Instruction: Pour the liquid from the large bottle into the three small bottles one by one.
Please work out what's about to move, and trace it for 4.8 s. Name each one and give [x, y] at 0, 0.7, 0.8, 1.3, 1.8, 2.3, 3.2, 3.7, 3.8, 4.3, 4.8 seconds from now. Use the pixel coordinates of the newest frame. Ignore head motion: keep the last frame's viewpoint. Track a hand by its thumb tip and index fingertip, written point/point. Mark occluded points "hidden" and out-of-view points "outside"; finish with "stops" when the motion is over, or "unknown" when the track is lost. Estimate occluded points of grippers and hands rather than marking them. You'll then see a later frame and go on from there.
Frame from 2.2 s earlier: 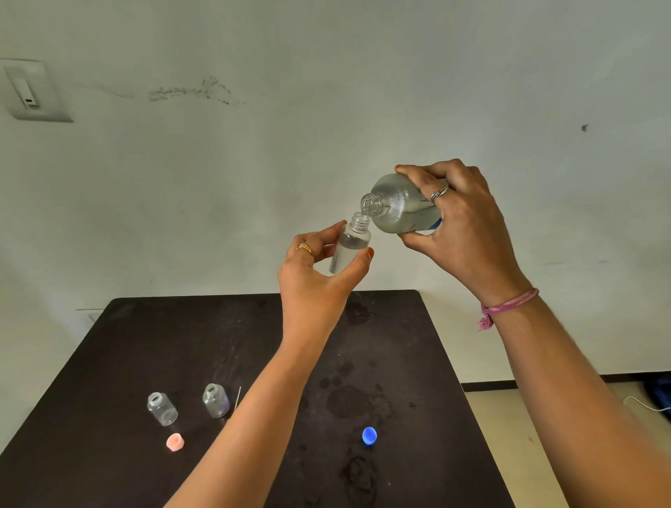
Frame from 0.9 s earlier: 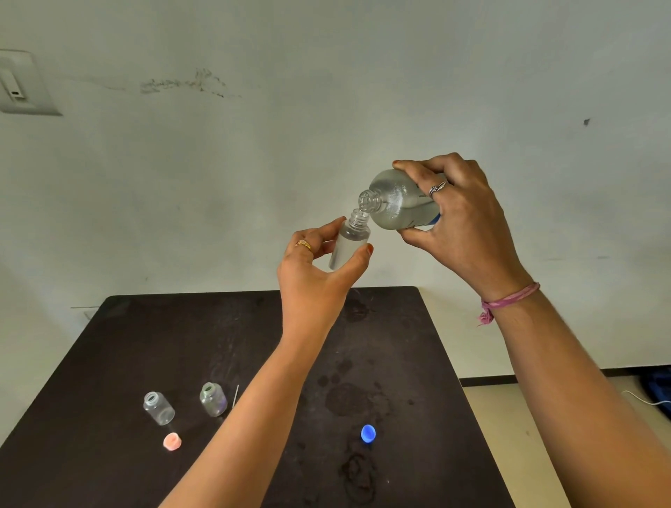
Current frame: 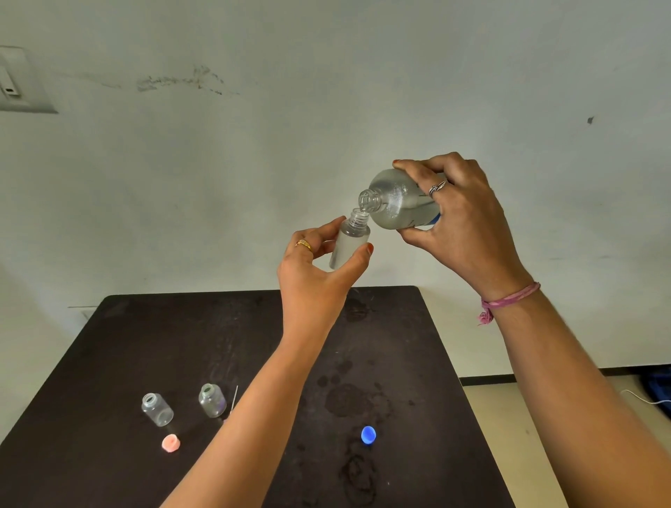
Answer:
large clear bottle with blue label: [402, 198] [402, 199] [402, 200] [399, 208] [381, 236] [361, 296] [345, 376] [345, 381] stops
small plain clear bottle: [350, 239] [351, 240] [351, 241] [349, 246] [327, 268] [269, 317] [239, 391] [248, 393] [249, 393] [243, 396] [243, 396]
left hand: [367, 242]/[345, 218] [368, 243]/[346, 221] [368, 244]/[347, 221] [366, 245]/[343, 224] [346, 264]/[322, 242] [289, 316]/[270, 294] [253, 399]/[244, 381] [258, 402]/[251, 386] [259, 401]/[252, 385] [245, 401]/[239, 373] [218, 403]/[201, 374]
right hand: [402, 226]/[404, 163] [403, 225]/[404, 164] [403, 226]/[403, 164] [396, 236]/[399, 173] [369, 269]/[379, 209] [342, 302]/[364, 266] [330, 383]/[356, 356] [330, 390]/[355, 363] stops

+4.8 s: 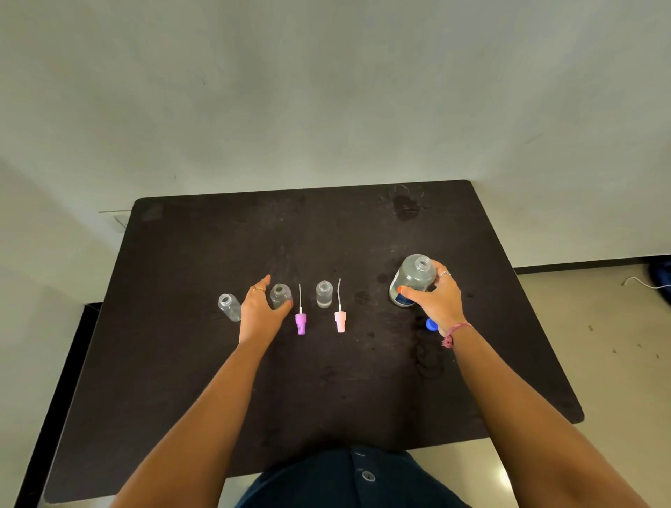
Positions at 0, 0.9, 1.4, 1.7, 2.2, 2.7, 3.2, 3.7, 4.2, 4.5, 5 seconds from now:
large clear bottle with blue label: [412, 280] [424, 236] [462, 128] [479, 65] [493, 2] outside outside outside stops
small clear bottle with purple print: [281, 297] [287, 214] [372, 128] [397, 94] [405, 68] [403, 63] stops
left hand: [292, 302]/[267, 276] [303, 217]/[279, 193] [396, 138]/[363, 105] [426, 100]/[393, 62] [441, 69]/[405, 30] [440, 59]/[404, 20] [443, 58]/[406, 16] [442, 57]/[406, 15] [438, 60]/[397, 21] stops
right hand: [400, 289]/[422, 263] [406, 244]/[431, 212] [434, 147]/[469, 83] [443, 103]/[493, 2] [461, 60]/outside [464, 38]/outside [480, 28]/outside [481, 25]/outside [483, 22]/outside [480, 24]/outside [483, 25]/outside

